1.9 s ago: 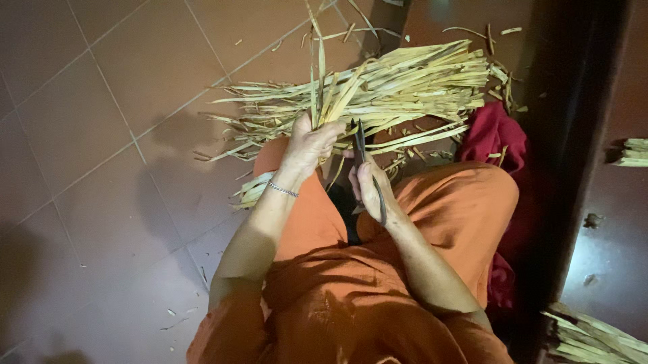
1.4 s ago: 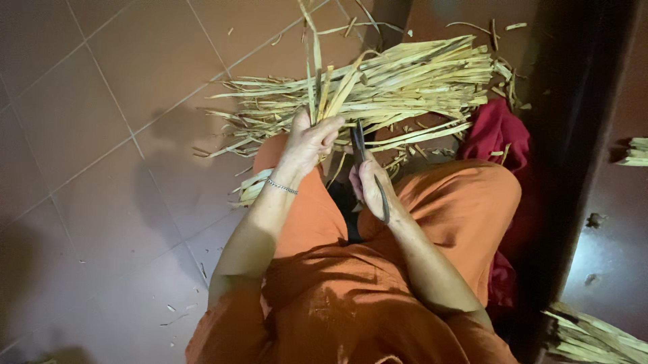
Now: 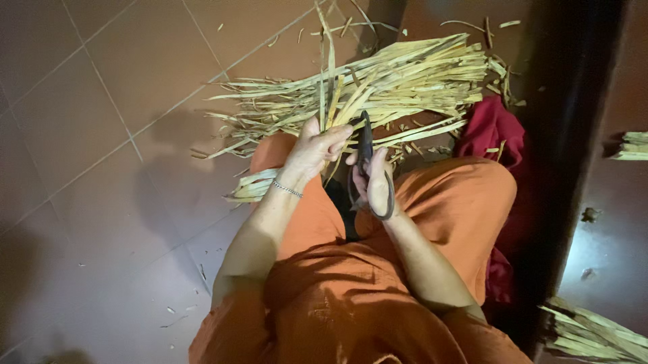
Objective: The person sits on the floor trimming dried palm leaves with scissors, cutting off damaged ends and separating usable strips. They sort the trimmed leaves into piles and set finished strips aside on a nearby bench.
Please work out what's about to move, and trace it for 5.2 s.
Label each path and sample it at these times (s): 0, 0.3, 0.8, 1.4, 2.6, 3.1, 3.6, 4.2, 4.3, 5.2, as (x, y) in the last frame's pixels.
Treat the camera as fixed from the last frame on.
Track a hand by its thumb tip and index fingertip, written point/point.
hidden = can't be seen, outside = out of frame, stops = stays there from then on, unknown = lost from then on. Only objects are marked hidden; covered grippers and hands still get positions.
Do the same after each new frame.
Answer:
black metal scissors: (367, 160) (377, 161) (398, 146) (403, 139) (422, 133) (441, 140) (435, 130) (371, 156) (369, 152) (408, 106)
bunch of pale dried palm strips: (322, 140) (322, 144) (307, 139) (318, 143) (322, 157) (322, 156) (324, 157) (291, 128) (287, 130) (233, 135)
left hand: (348, 131)/(342, 126) (348, 135)/(338, 136) (327, 121)/(329, 119) (341, 133)/(342, 133) (361, 138)/(362, 112) (356, 129)/(357, 108) (358, 135)/(358, 117) (300, 103)/(315, 115) (294, 103)/(307, 119) (217, 112)/(236, 125)
right hand: (387, 148)/(351, 162) (413, 133)/(371, 147) (392, 146)/(386, 124) (409, 133)/(384, 131) (414, 136)/(413, 120) (427, 143)/(434, 114) (433, 128)/(419, 126) (397, 137)/(349, 151) (394, 131)/(345, 144) (418, 100)/(395, 86)

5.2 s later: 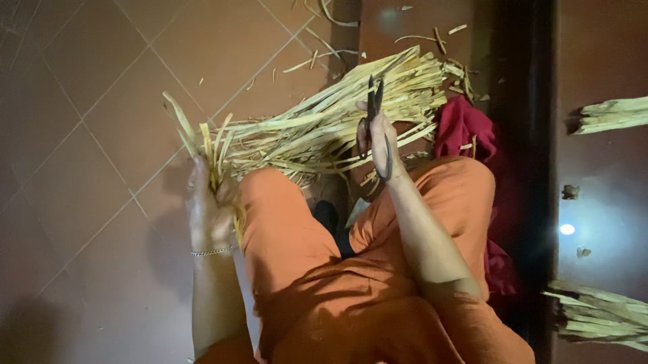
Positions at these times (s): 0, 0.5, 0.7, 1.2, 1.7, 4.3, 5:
black metal scissors: (374, 121) (396, 112) (403, 116) (373, 135) (376, 142) stops
bunch of pale dried palm strips: (215, 177) (211, 180) (212, 176) (262, 145) (327, 112) (640, 121) outside
left hand: (197, 159)/(216, 167) (203, 161)/(216, 157) (205, 152)/(219, 153) (258, 127)/(264, 124) (322, 105)/(333, 96) (597, 140)/(611, 116) (583, 138)/(614, 104)
right hand: (381, 114)/(360, 105) (406, 108)/(382, 103) (412, 106)/(388, 114) (368, 150)/(383, 128) (331, 173)/(333, 154) outside (612, 145)/(631, 131)

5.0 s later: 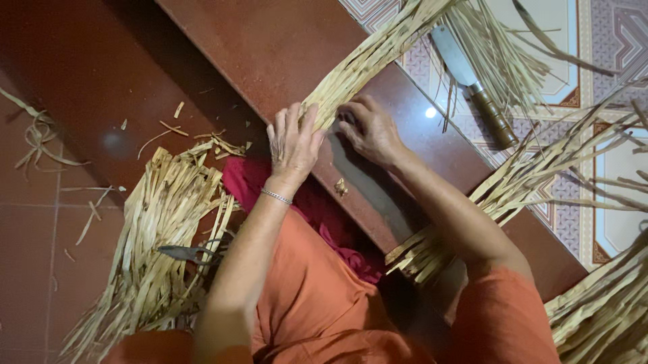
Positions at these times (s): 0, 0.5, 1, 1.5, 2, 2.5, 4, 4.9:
black metal scissors: (197, 256) (197, 256) (197, 256) (218, 239) (245, 177) (261, 168) (186, 250) (195, 249)
bunch of pale dried palm strips: (375, 56) (358, 81) stops
left hand: (324, 132)/(314, 102) (248, 146)/(236, 131) (125, 214)/(129, 209) (140, 222)/(142, 221) (207, 221)/(211, 227) (236, 210)/(233, 200) (162, 247)/(167, 245) (146, 245)/(157, 231)
right hand: (342, 125)/(342, 108) (343, 133)/(343, 124) (236, 233)/(233, 222) (234, 248)/(224, 236) (249, 175)/(241, 160) (275, 157)/(254, 159) (182, 257)/(188, 243) (196, 251)/(190, 237)

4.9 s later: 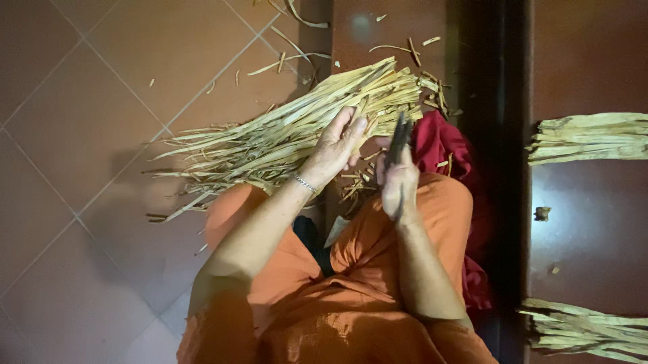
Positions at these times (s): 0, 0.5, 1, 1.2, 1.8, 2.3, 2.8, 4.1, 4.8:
black metal scissors: (396, 157) (387, 154) (403, 154) (448, 145) (462, 145) (411, 148) (396, 157) (466, 148) (457, 146)
bunch of yellowish dried palm strips: (352, 136) (350, 144) (351, 153) (310, 123) (353, 135) (349, 130) (352, 134) (322, 124) (352, 133)
left hand: (366, 122)/(369, 118) (371, 136)/(370, 142) (369, 136)/(376, 141) (340, 106)/(327, 93) (374, 137)/(371, 124) (379, 124)/(376, 121) (381, 127)/(379, 129) (338, 86)/(344, 91) (371, 131)/(367, 127)
right hand: (401, 159)/(383, 143) (383, 157)/(381, 142) (412, 147)/(393, 147) (473, 147)/(430, 140) (474, 140)/(450, 131) (409, 142)/(398, 139) (388, 153)/(391, 135) (494, 149)/(448, 137) (479, 146)/(439, 137)

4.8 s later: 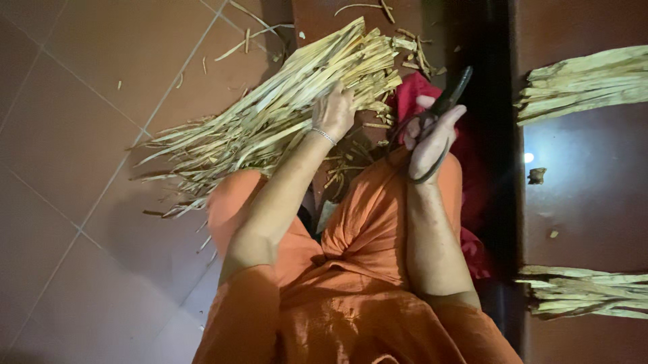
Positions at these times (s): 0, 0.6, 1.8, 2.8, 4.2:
black metal scissors: (437, 113) (373, 124) (387, 119) (417, 108) (403, 111)
bunch of yellowish dried palm strips: (332, 109) (325, 116) (327, 119) (322, 82) (316, 111)
left hand: (351, 104)/(348, 100) (358, 103)/(355, 101) (357, 106)/(353, 109) (348, 68)/(339, 66) (341, 89)/(342, 96)
right hand: (464, 109)/(421, 103) (369, 124)/(369, 111) (401, 115)/(373, 123) (441, 104)/(400, 106) (417, 106)/(384, 110)

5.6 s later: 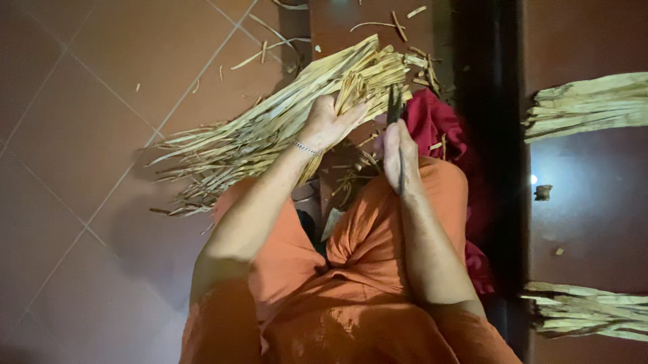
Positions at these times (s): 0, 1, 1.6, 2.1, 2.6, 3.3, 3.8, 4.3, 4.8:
black metal scissors: (393, 126) (380, 133) (375, 133) (386, 125) (359, 120) (352, 141) stops
bunch of yellowish dried palm strips: (336, 119) (332, 126) (327, 126) (255, 115) (201, 142) (6, 238) (101, 248) (74, 214) (227, 247)
left hand: (364, 108)/(363, 105) (364, 115)/(360, 116) (361, 118)/(360, 111) (272, 70)/(276, 81) unknown
right hand: (396, 124)/(384, 128) (379, 134)/(374, 136) (380, 132)/(368, 138) (370, 121)/(385, 108) (358, 135)/(364, 104) (306, 135)/(316, 84) (187, 169)/(173, 113) (286, 151)/(279, 150) (309, 195)/(299, 182)

